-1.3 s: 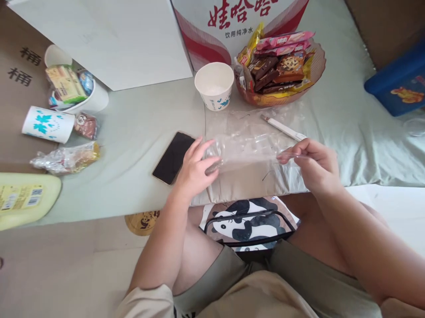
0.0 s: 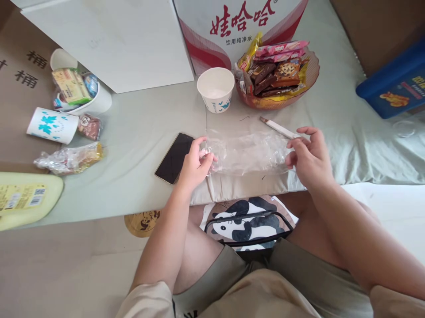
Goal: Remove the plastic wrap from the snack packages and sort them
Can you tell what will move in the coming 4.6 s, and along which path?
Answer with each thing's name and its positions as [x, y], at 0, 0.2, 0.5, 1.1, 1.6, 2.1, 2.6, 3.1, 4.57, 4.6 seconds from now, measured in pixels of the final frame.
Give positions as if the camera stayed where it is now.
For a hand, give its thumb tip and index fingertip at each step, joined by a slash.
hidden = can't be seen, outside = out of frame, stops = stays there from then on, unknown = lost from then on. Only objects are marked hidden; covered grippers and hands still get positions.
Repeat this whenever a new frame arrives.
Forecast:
left hand: [214, 155]/[207, 140] [211, 151]/[205, 140] [207, 145]/[200, 142] [218, 171]/[207, 138] [206, 155]/[198, 138] [205, 154]/[198, 149] [206, 154]/[198, 148] [209, 158]/[205, 155] [204, 168]/[210, 175] [204, 167]/[210, 175]
right hand: [288, 142]/[296, 135] [284, 151]/[294, 137] [283, 149]/[286, 140] [295, 136]/[300, 132] [294, 138]/[299, 135] [291, 145]/[294, 140] [288, 149]/[287, 141] [287, 149]/[287, 140] [284, 145]/[284, 139] [284, 145]/[284, 139]

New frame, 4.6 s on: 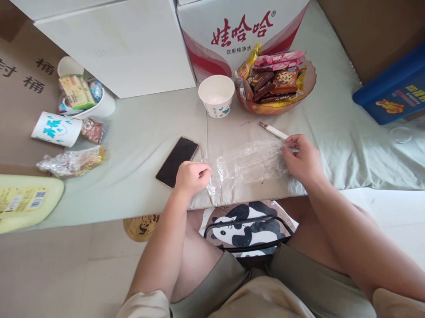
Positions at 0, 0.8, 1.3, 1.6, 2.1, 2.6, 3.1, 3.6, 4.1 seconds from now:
clear plastic wrap sheet: [244, 165] [242, 167] [242, 171] [248, 164] [250, 169] [244, 165] [256, 165] [290, 144] [249, 169]
left hand: [204, 171]/[211, 179] [215, 174]/[211, 175] [206, 160]/[202, 153] [240, 173]/[248, 165] [240, 176]/[245, 158] [263, 204]/[268, 186] [239, 171]/[259, 166] [233, 164]/[238, 167] [227, 164]/[234, 162]
right hand: [283, 149]/[284, 144] [265, 169]/[257, 156] [251, 184]/[239, 164] [252, 184]/[240, 162] [260, 165]/[258, 149] [269, 158]/[271, 162] [284, 159]/[279, 143] [311, 135]/[311, 142] [260, 184]/[262, 186]

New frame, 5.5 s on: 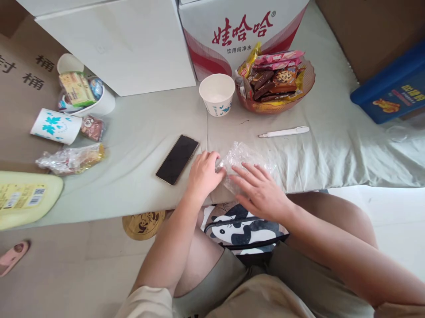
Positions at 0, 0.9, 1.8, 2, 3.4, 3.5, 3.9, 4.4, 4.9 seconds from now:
clear plastic wrap sheet: [244, 161] [242, 167] [244, 164] [246, 174] [249, 166] [248, 165] [249, 166] [250, 171] [253, 179]
left hand: [221, 167]/[220, 161] [231, 169]/[226, 152] [228, 159]/[229, 156] [224, 159]/[222, 159] [249, 175]/[248, 175] [248, 173]/[248, 173] [246, 170]/[246, 170] [244, 168]/[244, 166] [243, 170]/[246, 170]
right hand: [238, 193]/[229, 179] [262, 178]/[252, 162] [262, 162]/[253, 161] [273, 158]/[268, 163] [247, 173]/[252, 176] [245, 174]/[253, 178] [251, 171]/[246, 171] [248, 173]/[249, 158] [256, 174]/[257, 172]

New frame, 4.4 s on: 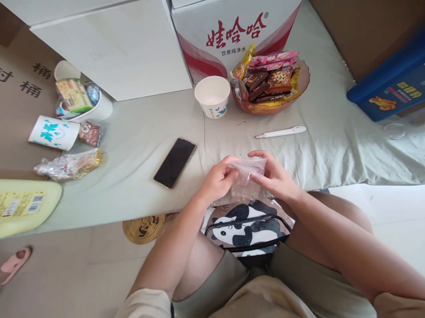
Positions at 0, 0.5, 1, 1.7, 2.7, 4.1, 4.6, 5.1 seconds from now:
clear plastic wrap sheet: [247, 173] [251, 181] [250, 176] [245, 172] [251, 162] hidden hidden hidden
clear plastic wrap sheet: [76, 164] [76, 164] [76, 164] [76, 164] [76, 164] [76, 164] [78, 169] [185, 118]
yellow snack packet: [89, 161] [89, 161] [89, 161] [89, 161] [89, 161] [89, 161] [91, 166] [195, 121]
left hand: [241, 171]/[242, 168] [240, 172]/[243, 172] [234, 172]/[242, 178] [243, 171]/[234, 160] [244, 168]/[241, 172] [232, 169]/[236, 172] unknown
right hand: [245, 175]/[246, 160] [253, 176]/[255, 174] [257, 162]/[253, 156] [247, 169]/[251, 158] [257, 161]/[259, 164] [138, 135]/[130, 130] [115, 174]/[105, 174] [208, 143]/[200, 128]

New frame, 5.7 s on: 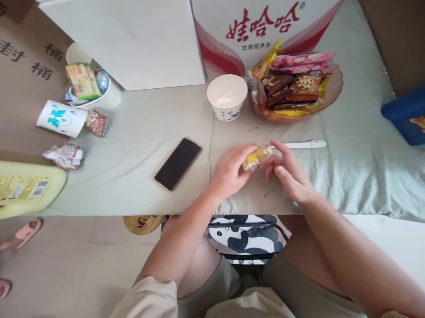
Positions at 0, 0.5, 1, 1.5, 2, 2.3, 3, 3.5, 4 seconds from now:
clear plastic wrap sheet: [264, 156] [237, 146] [231, 148] [249, 159] [245, 163] [229, 153] [244, 155] [249, 158] [251, 171]
yellow snack packet: [256, 158] [232, 144] [231, 143] [243, 155] [247, 166] [243, 160] [249, 155] [250, 157] [248, 168]
white utility knife: [302, 145] [289, 144] [250, 156] [279, 147] [288, 157] stops
left hand: [255, 165]/[257, 147] [227, 138]/[220, 132] [242, 160]/[227, 139] [250, 169]/[235, 145] [241, 161]/[240, 152] [217, 140]/[215, 146] [212, 155]/[212, 138] [221, 152]/[223, 152] [219, 167]/[218, 169]
right hand: [274, 166]/[266, 145] [290, 149]/[286, 144] [250, 164]/[247, 156] [278, 153]/[275, 143] [259, 168]/[254, 155] [257, 171]/[248, 157] [287, 157]/[283, 142] [279, 155]/[274, 153] [287, 174]/[282, 176]

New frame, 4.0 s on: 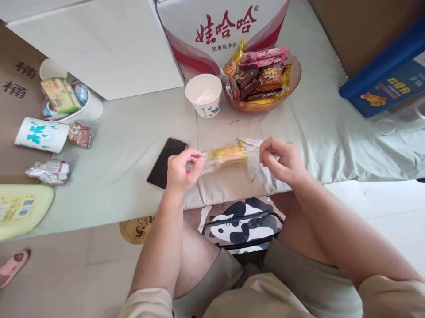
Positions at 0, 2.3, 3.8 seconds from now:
clear plastic wrap sheet: [229, 155] [224, 159] [220, 164]
yellow snack packet: [228, 155] [269, 136] [291, 67]
left hand: [202, 158]/[202, 161] [199, 140]/[198, 145] [205, 136]/[204, 143]
right hand: [263, 156]/[260, 158] [254, 147]/[261, 133] [291, 94]/[291, 88]

